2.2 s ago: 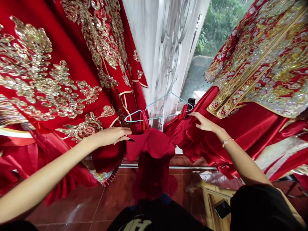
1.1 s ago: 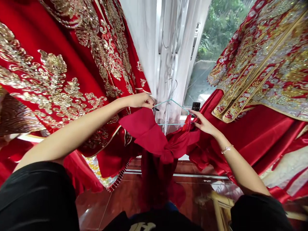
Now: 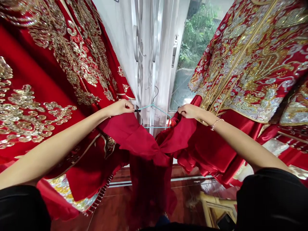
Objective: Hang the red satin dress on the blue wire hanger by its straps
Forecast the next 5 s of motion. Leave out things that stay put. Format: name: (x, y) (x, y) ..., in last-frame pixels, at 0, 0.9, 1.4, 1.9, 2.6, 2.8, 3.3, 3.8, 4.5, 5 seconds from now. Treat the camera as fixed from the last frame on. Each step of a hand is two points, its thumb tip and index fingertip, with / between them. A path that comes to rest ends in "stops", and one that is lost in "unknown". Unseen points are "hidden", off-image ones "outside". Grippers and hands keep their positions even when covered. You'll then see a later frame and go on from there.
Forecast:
red satin dress: (152, 153) (144, 163) (146, 162) (144, 160) (144, 162) (145, 162) (144, 163) (146, 164) (149, 164) (148, 158)
blue wire hanger: (153, 116) (146, 119) (145, 122) stops
left hand: (136, 111)/(125, 112) (124, 120)/(125, 109) (142, 177)/(146, 170) (136, 185)/(134, 196) (121, 127)/(126, 111) (120, 129)/(126, 112) (121, 129)/(125, 113) (122, 126)/(123, 114) (123, 123)/(126, 110) (108, 118)/(114, 114)
right hand: (183, 113)/(184, 115) (168, 127)/(169, 120) (155, 179)/(149, 169) (184, 162)/(182, 154) (174, 126)/(173, 115) (177, 126)/(176, 116) (174, 128)/(175, 115) (179, 126)/(176, 120) (181, 129)/(178, 123) (187, 128)/(188, 125)

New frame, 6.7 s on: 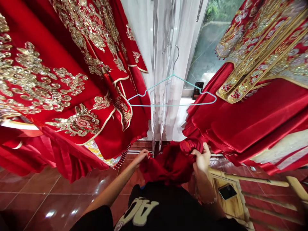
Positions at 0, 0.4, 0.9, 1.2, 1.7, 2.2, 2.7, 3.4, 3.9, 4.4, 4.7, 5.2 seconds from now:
red satin dress: (168, 164) (168, 161) (167, 165) (167, 165) (166, 164) (169, 163) (172, 163) (170, 163) (158, 164) (162, 160) (169, 149) (160, 152)
left hand: (149, 154)/(150, 154) (165, 147)/(165, 145) (155, 153)/(154, 149) (162, 156)/(158, 157) (153, 145)/(154, 144) unknown
right hand: (193, 150)/(199, 150) (182, 151)/(185, 143) (184, 156)/(188, 147) (185, 157)/(188, 146) (194, 157)/(199, 150) (189, 157)/(194, 147) (194, 157)/(200, 151) (196, 155)/(200, 147) (164, 153)/(165, 156) (200, 127)/(196, 118) (205, 105)/(204, 97) (195, 102)/(192, 101)

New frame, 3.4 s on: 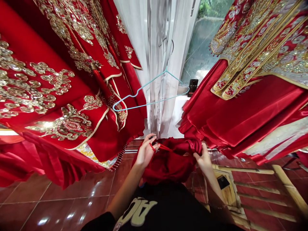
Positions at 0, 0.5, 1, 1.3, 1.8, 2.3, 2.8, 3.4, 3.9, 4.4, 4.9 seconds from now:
red satin dress: (168, 162) (156, 164) (160, 159) (167, 147) (158, 152) (150, 149) (154, 145) (159, 139) (160, 144) (160, 144) (156, 144)
blue wire hanger: (160, 88) (160, 88) (160, 88) (160, 88) (163, 89) (170, 93) (167, 94) (163, 89) stops
left hand: (153, 139)/(153, 136) (159, 141)/(158, 135) (122, 167)/(118, 165) (120, 172)/(117, 163) (108, 146)/(103, 133) (100, 78)/(111, 81) (135, 97)/(135, 90) (140, 142)/(140, 146) (129, 144)/(128, 144) (126, 131)/(127, 130) (112, 112)/(110, 110)
right hand: (193, 152)/(197, 144) (162, 152)/(163, 155) (197, 124)/(193, 115) (201, 103)/(199, 95) (192, 100)/(188, 99) (199, 97)/(194, 99) (194, 99)/(188, 102) (197, 115)/(202, 106) (190, 127)/(189, 125) (193, 127)/(192, 119) (203, 118)/(210, 106)

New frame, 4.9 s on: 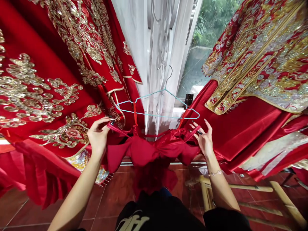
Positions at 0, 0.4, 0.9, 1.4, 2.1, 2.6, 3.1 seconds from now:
red satin dress: (153, 157) (154, 152) (154, 152) (158, 151) (153, 151) (154, 148) (156, 145)
left hand: (112, 124)/(109, 122) (124, 105)/(116, 98) (133, 107)/(135, 101) (130, 108)/(131, 101) (117, 130)/(108, 131) (129, 103)/(122, 100) (135, 100)/(127, 97)
right hand: (199, 132)/(205, 120) (195, 122)/(212, 100) (189, 119)/(201, 94) (195, 113)/(195, 93) (200, 116)/(195, 111) (196, 109)/(190, 104) (195, 107)/(189, 109)

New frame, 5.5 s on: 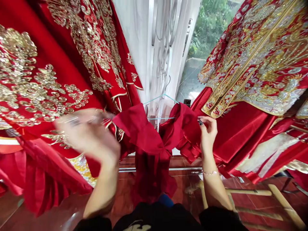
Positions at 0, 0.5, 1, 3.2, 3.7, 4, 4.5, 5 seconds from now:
red satin dress: (155, 146) (155, 147) (155, 147) (157, 150) (165, 163) (170, 166) (171, 169) (171, 173)
left hand: (135, 107)/(132, 92) (136, 117)/(135, 98) (135, 115)/(136, 103) (126, 130)/(128, 124) (129, 154)/(136, 155) (129, 157)/(133, 153) (129, 164)/(132, 166) (136, 173)/(134, 176)
right hand: (198, 121)/(199, 114) (182, 115)/(183, 105) (183, 115)/(184, 106) (200, 132)/(204, 131) (207, 147)/(213, 147) (208, 150)/(216, 146) (203, 151)/(210, 145) (201, 153)/(207, 147)

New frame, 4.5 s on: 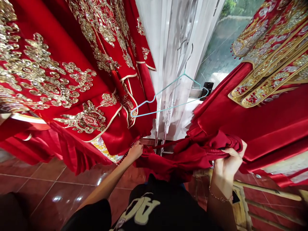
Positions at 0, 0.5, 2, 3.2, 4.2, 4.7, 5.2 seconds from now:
red satin dress: (182, 159) (182, 163) (165, 166) (173, 149) (160, 151) (163, 150) (168, 148)
blue wire hanger: (177, 93) (177, 93) (177, 93) (173, 93) (184, 97) (179, 97) (175, 94)
left hand: (141, 148)/(144, 150) (148, 156)/(146, 158) (166, 147)/(162, 152) (144, 148)/(150, 146) (138, 97)/(153, 97) (136, 95)/(145, 95) (137, 141)/(132, 143)
right hand: (225, 148)/(236, 143) (222, 151)/(232, 144) (199, 155)/(205, 148) (204, 105)/(202, 103) (215, 107)/(211, 105) (210, 113)/(206, 105) unknown

